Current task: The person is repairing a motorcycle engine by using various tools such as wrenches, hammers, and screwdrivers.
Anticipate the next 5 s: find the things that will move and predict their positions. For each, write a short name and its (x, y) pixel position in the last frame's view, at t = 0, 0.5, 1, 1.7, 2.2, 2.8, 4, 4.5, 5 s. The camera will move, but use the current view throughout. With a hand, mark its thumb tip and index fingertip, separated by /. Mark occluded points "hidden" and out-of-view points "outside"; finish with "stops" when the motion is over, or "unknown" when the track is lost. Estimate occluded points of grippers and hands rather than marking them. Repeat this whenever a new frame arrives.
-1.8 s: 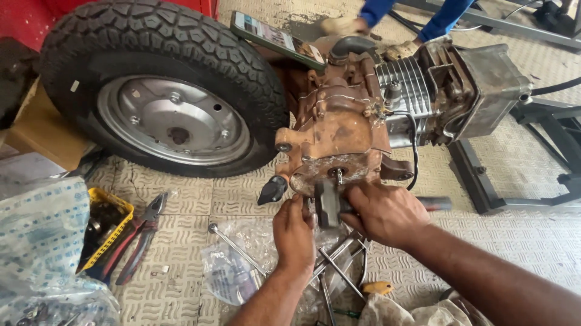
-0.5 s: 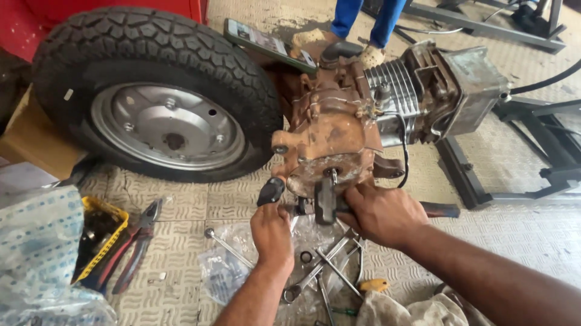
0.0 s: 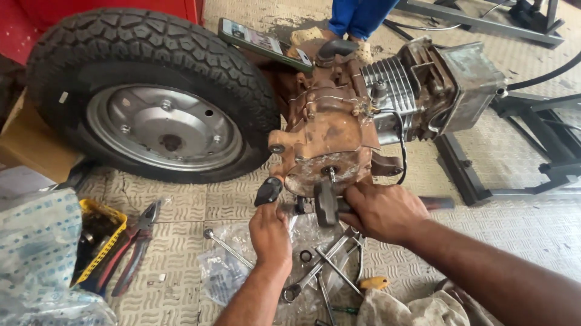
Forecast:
hammer with black and red handle: (372, 205) (374, 207) (372, 209) (370, 205) (398, 207) (406, 201) (402, 204) (442, 254) (465, 250)
chrome T-handle socket wrench: (341, 274) (341, 274) (341, 274) (341, 274) (341, 274) (341, 274) (341, 274) (341, 274) (332, 287)
left hand: (272, 200)/(279, 213) (272, 202)/(277, 215) (270, 200)/(275, 217) (263, 201)/(269, 213) (223, 154)/(212, 148) (325, 150)/(362, 99) (326, 148)/(361, 100) (370, 305)/(359, 301) (365, 297)/(361, 295)
right hand: (340, 212)/(356, 198) (341, 216)/(356, 201) (340, 217)/(357, 203) (340, 213)/(356, 199) (364, 219)/(375, 202) (372, 215)/(366, 189) (375, 212)/(374, 187) (410, 272)/(413, 254) (428, 260)/(434, 251)

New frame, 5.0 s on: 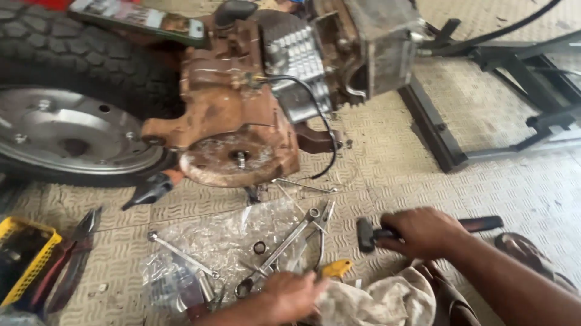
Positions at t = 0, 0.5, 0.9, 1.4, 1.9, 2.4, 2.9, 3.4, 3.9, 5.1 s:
hammer with black and red handle: (419, 231) (397, 230) (408, 232) (395, 236) (363, 274) (363, 294) (364, 297) (358, 301) (367, 303) (363, 302)
chrome T-handle socket wrench: (286, 285) (160, 302) (147, 259) (123, 244) (126, 245) (126, 238) (124, 242) stops
left hand: (317, 293)/(319, 290) (177, 318)/(187, 310) (185, 280)/(186, 262) (158, 260)/(177, 244) (172, 256)/(175, 241) (162, 255)/(182, 239) (164, 255)/(180, 240) (176, 252)/(179, 234) (169, 255)/(181, 236) (178, 250)/(174, 238)
right hand: (379, 247)/(388, 235) (359, 243)/(370, 232) (361, 251)/(378, 240) (353, 258)/(372, 243) (337, 310)/(340, 274) (338, 313)/(319, 296) (333, 312)/(324, 296) (325, 319)/(314, 304) (334, 315)/(320, 303) (324, 324)/(314, 307)

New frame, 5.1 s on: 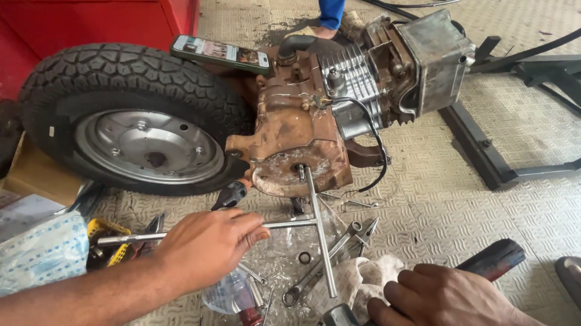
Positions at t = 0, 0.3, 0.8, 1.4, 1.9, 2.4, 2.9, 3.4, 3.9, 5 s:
hammer with black and red handle: (427, 297) (430, 301) (421, 293) (429, 298) (419, 300) (413, 294) (420, 293) (411, 296) (409, 292) (424, 292)
chrome T-handle socket wrench: (216, 232) (216, 233) (215, 236) (216, 233) (213, 237) (204, 236) (199, 237) (200, 236) (197, 232) (201, 236)
left hand: (265, 237)/(257, 229) (265, 237)/(257, 231) (264, 245)/(258, 237) (264, 238)/(256, 232) (262, 243)/(254, 236) (256, 239)/(249, 233) (251, 241)/(246, 236) (250, 240)/(244, 233) (247, 238)/(243, 229) (247, 241)/(244, 227)
right hand: (388, 316)/(378, 299) (392, 314)/(387, 308) (391, 306)/(386, 290) (395, 325)/(383, 311) (387, 317)/(379, 301) (389, 314)/(373, 294) (392, 310)/(382, 298) (379, 313)/(369, 303) (383, 312)/(375, 295) (390, 314)/(383, 303)

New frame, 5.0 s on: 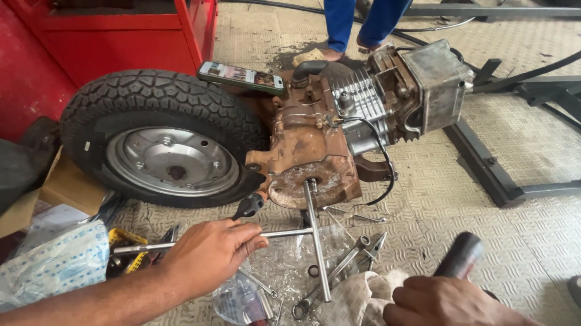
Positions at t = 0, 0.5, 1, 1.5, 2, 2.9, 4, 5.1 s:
hammer with black and red handle: (431, 299) (434, 297) (435, 303) (439, 308) (432, 302) (415, 293) (419, 293) (423, 299)
chrome T-handle socket wrench: (220, 240) (233, 250) (242, 241) (244, 241) (231, 237) (221, 249) (217, 241) (220, 247)
left hand: (263, 245)/(259, 233) (275, 257)/(272, 248) (282, 245)/(278, 235) (282, 245)/(278, 233) (274, 242)/(270, 233) (265, 253)/(261, 248) (263, 245)/(262, 241) (265, 249)/(264, 247)
right hand: (399, 321)/(392, 309) (398, 320)/(396, 305) outside/(397, 312) outside/(407, 323) (398, 325)/(391, 320) (402, 305)/(387, 288) (389, 306)/(390, 294) (397, 315)/(395, 307)

